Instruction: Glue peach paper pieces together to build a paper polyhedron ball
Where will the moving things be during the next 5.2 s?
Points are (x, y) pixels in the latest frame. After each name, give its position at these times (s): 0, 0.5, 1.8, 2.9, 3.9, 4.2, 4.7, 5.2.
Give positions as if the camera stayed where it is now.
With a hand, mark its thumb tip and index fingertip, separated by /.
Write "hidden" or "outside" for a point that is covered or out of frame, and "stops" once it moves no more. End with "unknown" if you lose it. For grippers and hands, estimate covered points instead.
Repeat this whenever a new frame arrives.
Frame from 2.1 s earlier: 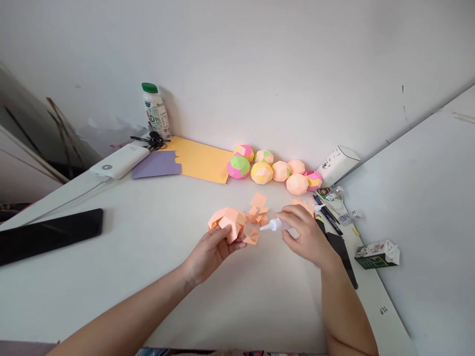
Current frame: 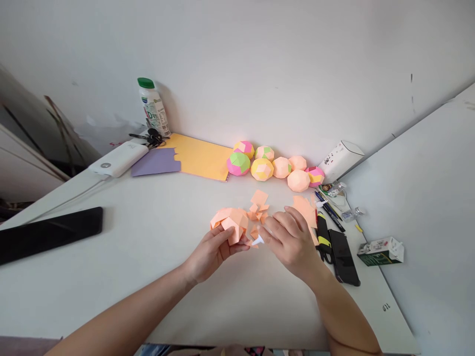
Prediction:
peach paper polyhedron shell: (230, 222) (230, 223) (234, 226) (232, 222) (228, 220) (232, 217) (237, 219) (237, 229)
glue bottle with yellow label: (264, 237) (263, 238) (278, 207) stops
small folded peach paper piece: (253, 238) (253, 237) (243, 259) (247, 247) (254, 238) (264, 226) (270, 223) (267, 228)
left hand: (237, 227)/(238, 242) (237, 226)/(241, 239) (220, 229)/(228, 234) (228, 227)/(242, 222) (227, 225)/(239, 226) (229, 237)/(240, 240) (240, 239)/(252, 237) unknown
right hand: (270, 228)/(262, 233) (266, 230)/(260, 233) (271, 212)/(278, 205) (252, 246)/(250, 248) (257, 236)/(253, 242) (270, 224)/(262, 235) (275, 221)/(267, 228) (272, 226)/(266, 232)

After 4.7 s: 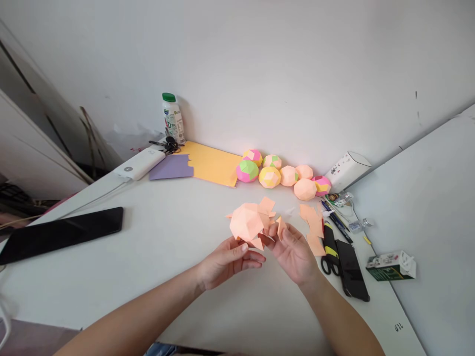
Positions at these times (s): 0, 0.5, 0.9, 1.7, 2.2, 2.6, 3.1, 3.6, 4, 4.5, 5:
peach paper polyhedron shell: (247, 223) (247, 234) (247, 243) (251, 255) (246, 262) (251, 272) (251, 262) (252, 262) (250, 254) stops
glue bottle with yellow label: (285, 214) (285, 214) (285, 214) (285, 214) (285, 214) (285, 214) (289, 213) (292, 210) (296, 212) (299, 245) (308, 241)
small folded peach paper piece: (279, 228) (277, 233) (269, 241) (262, 252) (282, 225) (264, 232) hidden hidden hidden hidden hidden
right hand: (284, 228)/(277, 234) (281, 232)/(276, 237) (273, 243)/(265, 242) (267, 255)/(261, 257) (283, 228)/(279, 227) (266, 231)/(266, 234) (285, 212)/(295, 209) (290, 208)/(296, 203) (288, 215)/(290, 207) (310, 284)/(288, 220) (297, 253)/(305, 233)

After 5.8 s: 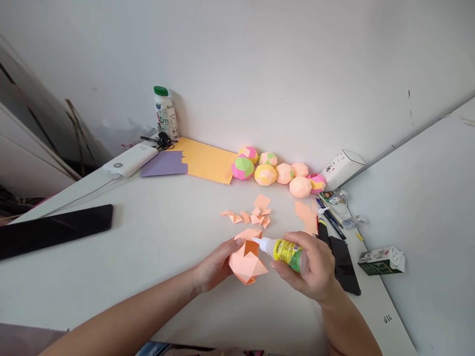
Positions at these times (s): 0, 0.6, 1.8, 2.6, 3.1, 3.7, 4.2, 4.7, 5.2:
glue bottle with yellow label: (286, 253) (286, 253) (287, 256) (286, 253) (288, 252) (289, 251) (290, 251) (294, 253) (293, 210)
right hand: (275, 259)/(284, 238) (273, 259)/(285, 237) (276, 256)/(282, 244) (277, 255)/(281, 240) (280, 252)/(285, 237) (279, 250)/(285, 236) (280, 250)/(285, 237) (284, 248)/(289, 237) (288, 213)/(296, 210)

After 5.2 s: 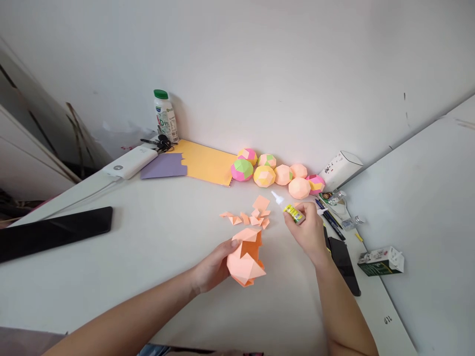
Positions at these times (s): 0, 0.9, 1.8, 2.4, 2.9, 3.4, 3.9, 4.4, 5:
peach paper polyhedron shell: (246, 260) (241, 264) (245, 272) (243, 247) (238, 242) (238, 243) (239, 243) (238, 244) (242, 241)
small folded peach paper piece: (247, 234) hidden (256, 231) (270, 240) (255, 242) (253, 246) (253, 248) (251, 251) (254, 248)
left hand: (241, 238)/(260, 247) (233, 251)/(260, 242) (238, 266)/(261, 235) (241, 236)/(249, 229) (240, 231)/(244, 219) (240, 230)/(244, 219) (242, 231)/(243, 219) (241, 230)/(238, 218) (251, 258)/(249, 220)
right hand: (287, 213)/(295, 210) (272, 217)/(272, 227) (259, 229)/(261, 234) (274, 235)/(278, 242) (255, 238)/(264, 246) (254, 242)/(264, 249) (255, 243)/(263, 249) (252, 245)/(261, 251) (255, 241)/(262, 250)

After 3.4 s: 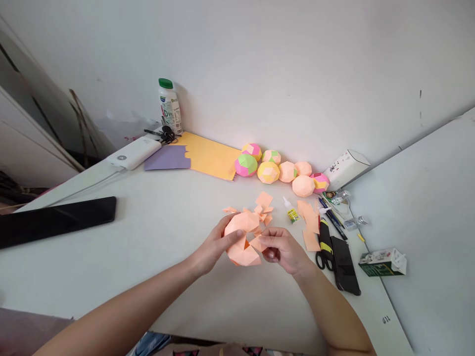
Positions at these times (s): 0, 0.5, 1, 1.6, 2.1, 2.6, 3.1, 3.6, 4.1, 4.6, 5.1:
peach paper polyhedron shell: (242, 238) (243, 239) (242, 239) (246, 237) (246, 238) (246, 239) (246, 240) (251, 228) (246, 223) (242, 223) (241, 224)
small folded peach paper piece: (257, 242) (257, 244) (255, 247) (258, 244) (258, 247) (257, 249) (256, 250) (259, 235) (251, 235) (249, 236) (247, 238)
left hand: (245, 226)/(248, 215) (246, 227)/(247, 215) (246, 226)/(242, 214) (255, 254)/(253, 216) (254, 250)/(245, 217) (254, 249)/(246, 216) (256, 248)/(252, 219) (236, 224)/(235, 221) (247, 232)/(238, 246) (246, 233)/(233, 244) (245, 234)/(230, 245)
right hand: (258, 238)/(267, 246) (259, 240)/(267, 246) (256, 241)/(265, 248) (259, 238)/(266, 247) (260, 238)/(266, 250) (257, 240)/(261, 251) (256, 240)/(261, 251) (266, 224)/(265, 234) (257, 226)/(255, 234) (254, 229)/(252, 238) (250, 230)/(251, 241)

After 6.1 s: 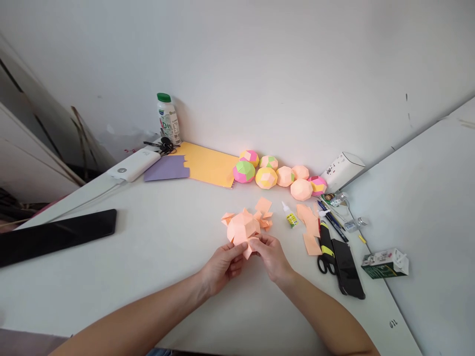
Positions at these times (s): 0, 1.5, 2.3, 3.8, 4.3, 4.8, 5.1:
peach paper polyhedron shell: (243, 230) (250, 248) (256, 276) (253, 261) stops
left hand: (249, 241)/(239, 255) (238, 238)/(245, 224) (255, 294)/(264, 251) (256, 286)/(258, 241) stops
right hand: (250, 241)/(252, 250) (261, 256)/(259, 267) (265, 284)/(265, 282) (273, 278)/(274, 286) (274, 277)/(274, 285) (275, 276)/(272, 272) (270, 274)/(270, 278)

